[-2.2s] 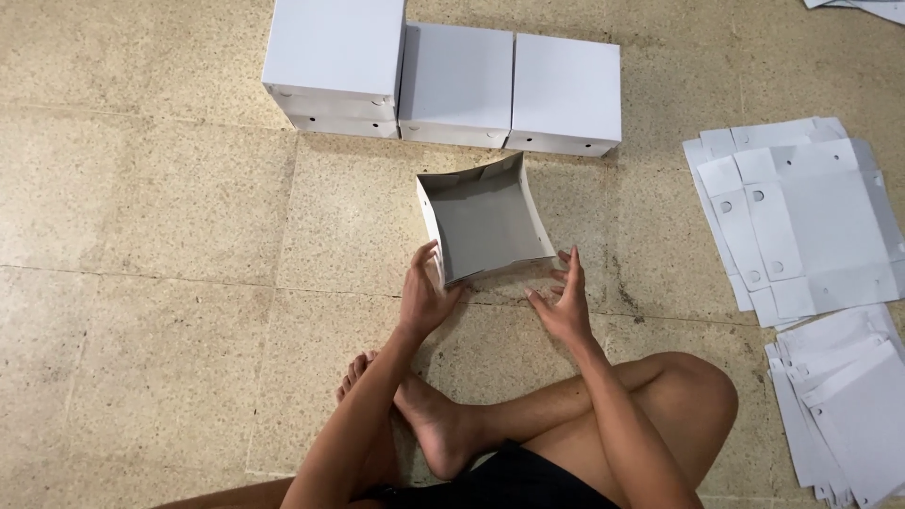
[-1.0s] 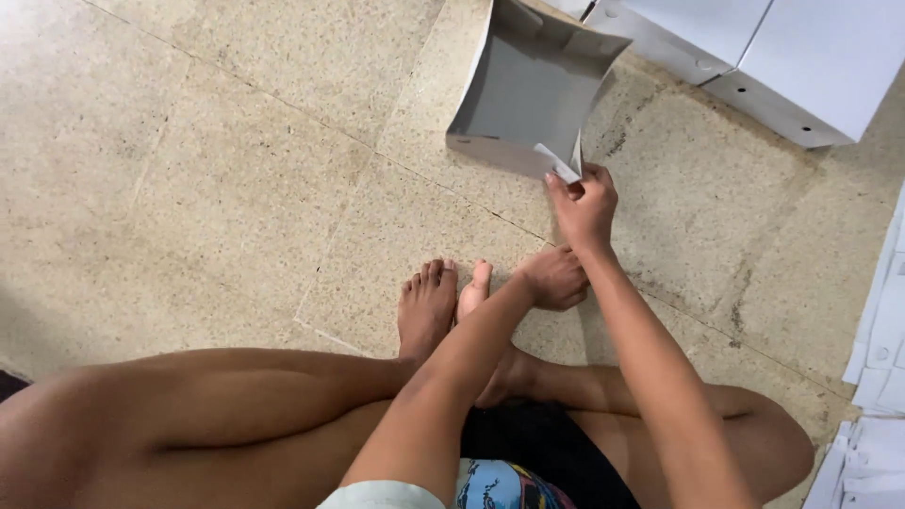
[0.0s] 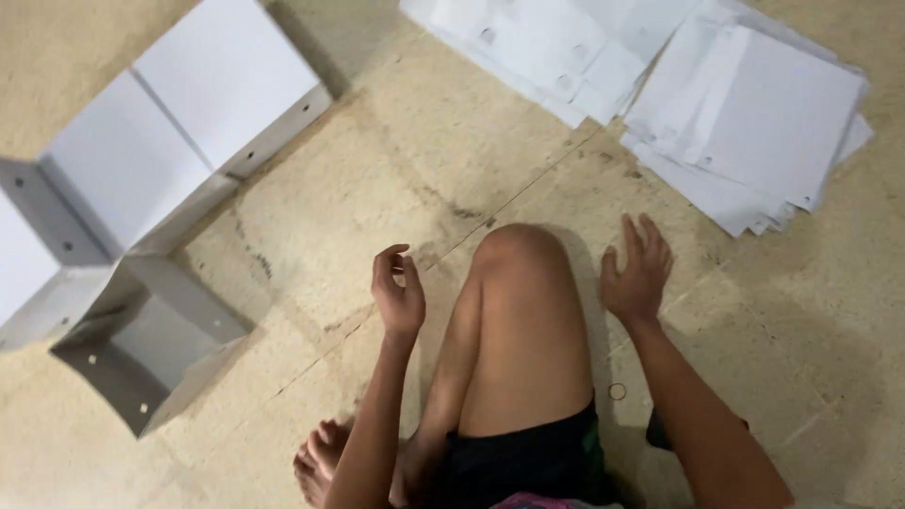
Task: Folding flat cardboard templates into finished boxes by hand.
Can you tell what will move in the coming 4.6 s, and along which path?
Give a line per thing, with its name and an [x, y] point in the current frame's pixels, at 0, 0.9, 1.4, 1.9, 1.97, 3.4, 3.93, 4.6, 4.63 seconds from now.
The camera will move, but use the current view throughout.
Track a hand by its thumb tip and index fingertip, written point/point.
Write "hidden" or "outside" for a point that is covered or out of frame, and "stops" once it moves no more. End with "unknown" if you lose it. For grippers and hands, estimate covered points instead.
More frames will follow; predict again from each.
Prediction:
shallow white and gray cardboard lid template: [778, 116] [714, 119] [713, 127] [713, 130] [714, 131] [380, 189] [384, 183] [359, 193] [360, 195]
left hand: [409, 261]/[410, 247] [698, 180]/[698, 137] [694, 181]/[690, 140] [682, 190]/[691, 154] [685, 190]/[698, 153] [320, 276]/[323, 269] [378, 283]/[345, 273] [364, 283]/[315, 269] [364, 283]/[315, 270]
right hand: [609, 250]/[625, 217] [581, 243]/[616, 217] [585, 234]/[619, 210] [591, 227]/[611, 191] [592, 226]/[611, 191] [597, 242]/[617, 210] [603, 229]/[616, 199] [593, 235]/[610, 206] [593, 236]/[610, 208]

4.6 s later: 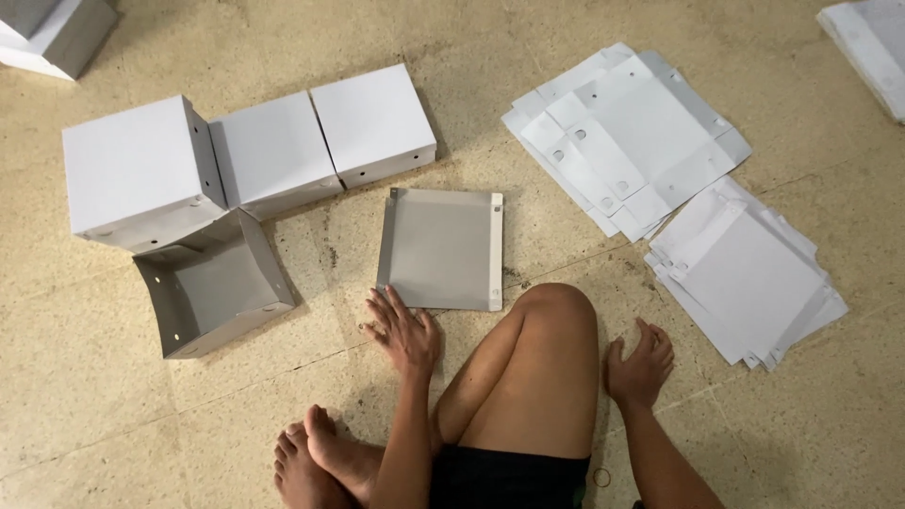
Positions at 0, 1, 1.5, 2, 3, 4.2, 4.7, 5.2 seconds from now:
shallow white and gray cardboard lid template: [441, 249] [409, 262] [386, 249] [392, 265] [384, 259] [403, 246] [406, 257] [402, 238]
left hand: [420, 313]/[387, 288] [395, 315]/[380, 285] [422, 302]/[389, 274] [423, 313]/[394, 285] [411, 324]/[389, 298] [400, 319]/[399, 311] [375, 326]/[380, 317] [368, 307]/[363, 288]
right hand: [620, 342]/[639, 322] [641, 348]/[656, 327] unknown

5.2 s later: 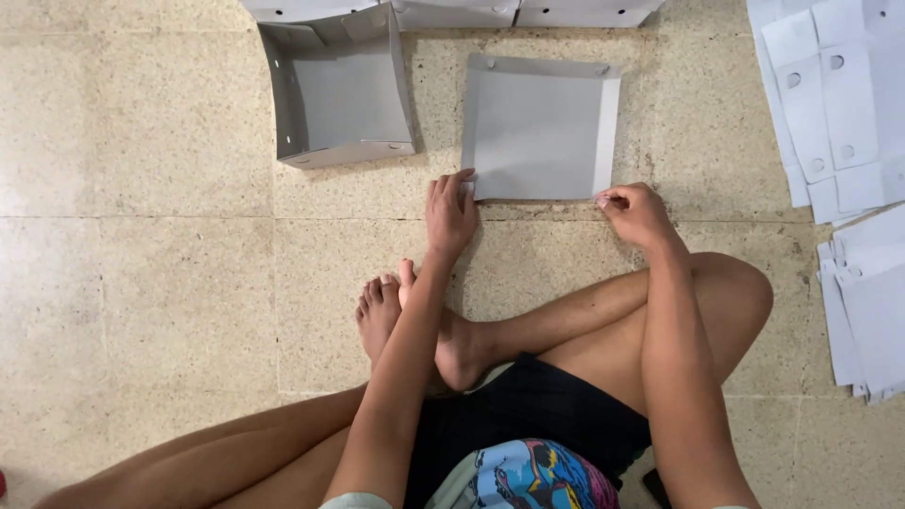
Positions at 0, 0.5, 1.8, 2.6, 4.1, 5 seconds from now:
shallow white and gray cardboard lid template: [540, 129] [539, 138] [523, 138] [527, 139] [526, 148] [532, 152]
left hand: [469, 197]/[472, 174] [471, 203]/[462, 178] [470, 212]/[483, 194] [520, 220]/[518, 217] [523, 238]/[546, 203] [521, 231]/[546, 205]
right hand: [601, 208]/[600, 202] [604, 203]/[607, 198] [559, 216]/[558, 192] [560, 197]/[586, 171] [591, 183]/[617, 158] [584, 203]/[583, 201]

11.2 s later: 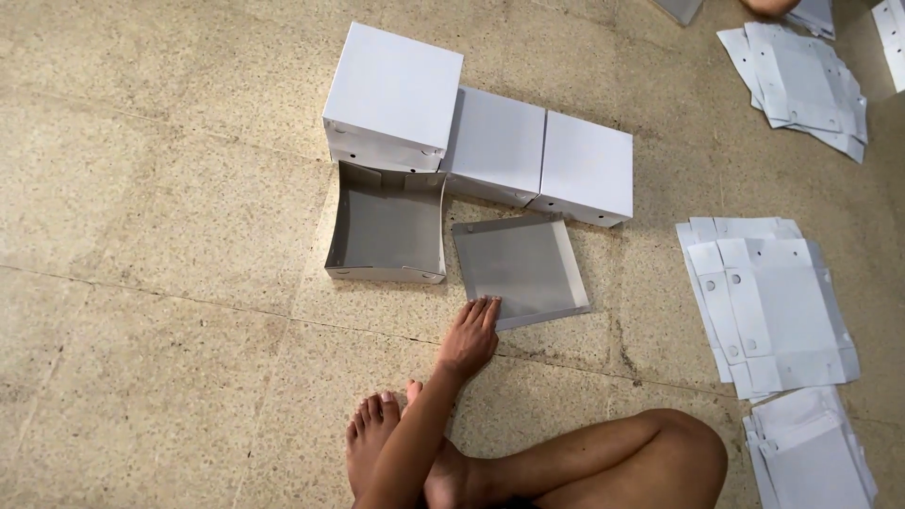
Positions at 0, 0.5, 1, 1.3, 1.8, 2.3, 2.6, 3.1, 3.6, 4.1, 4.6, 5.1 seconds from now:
shallow white and gray cardboard lid template: [519, 271] [520, 270] [522, 264] [536, 280] [545, 277] [542, 299] [547, 293] [550, 287] stops
left hand: [490, 331]/[496, 299] [489, 331]/[497, 299] [484, 325]/[500, 309] [497, 329]/[496, 318] [486, 317]/[507, 302] [503, 372]/[511, 365] [498, 358]/[499, 349] [493, 345]/[494, 334] [494, 341]/[495, 328] [492, 344]/[500, 326] [490, 348]/[500, 327] [493, 340]/[502, 323]

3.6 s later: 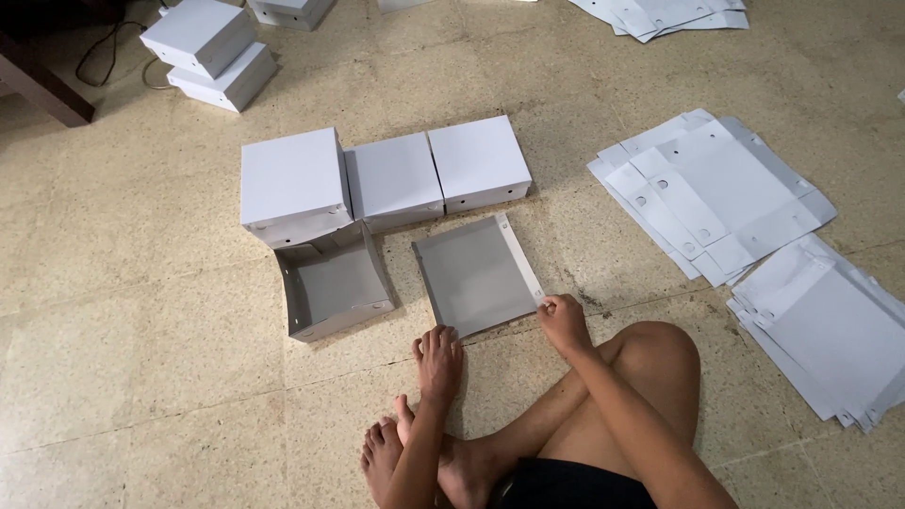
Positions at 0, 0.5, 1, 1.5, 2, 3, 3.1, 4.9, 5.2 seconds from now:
shallow white and gray cardboard lid template: [478, 276] [477, 276] [481, 276] [481, 276] [474, 278] [481, 295] [479, 302] [473, 307] [475, 294]
left hand: [458, 344]/[453, 333] [456, 347]/[457, 329] [456, 352]/[457, 330] [452, 344]/[453, 326] [436, 334]/[424, 311] [500, 356]/[497, 333] [520, 361]/[518, 353] [500, 378]/[499, 364] [505, 373]/[491, 361]
right hand: [540, 309]/[543, 303] [538, 306]/[539, 303] [537, 307]/[543, 309] [536, 313]/[540, 310] [527, 309]/[537, 293] [522, 339]/[529, 334] [525, 350]/[529, 342] unknown

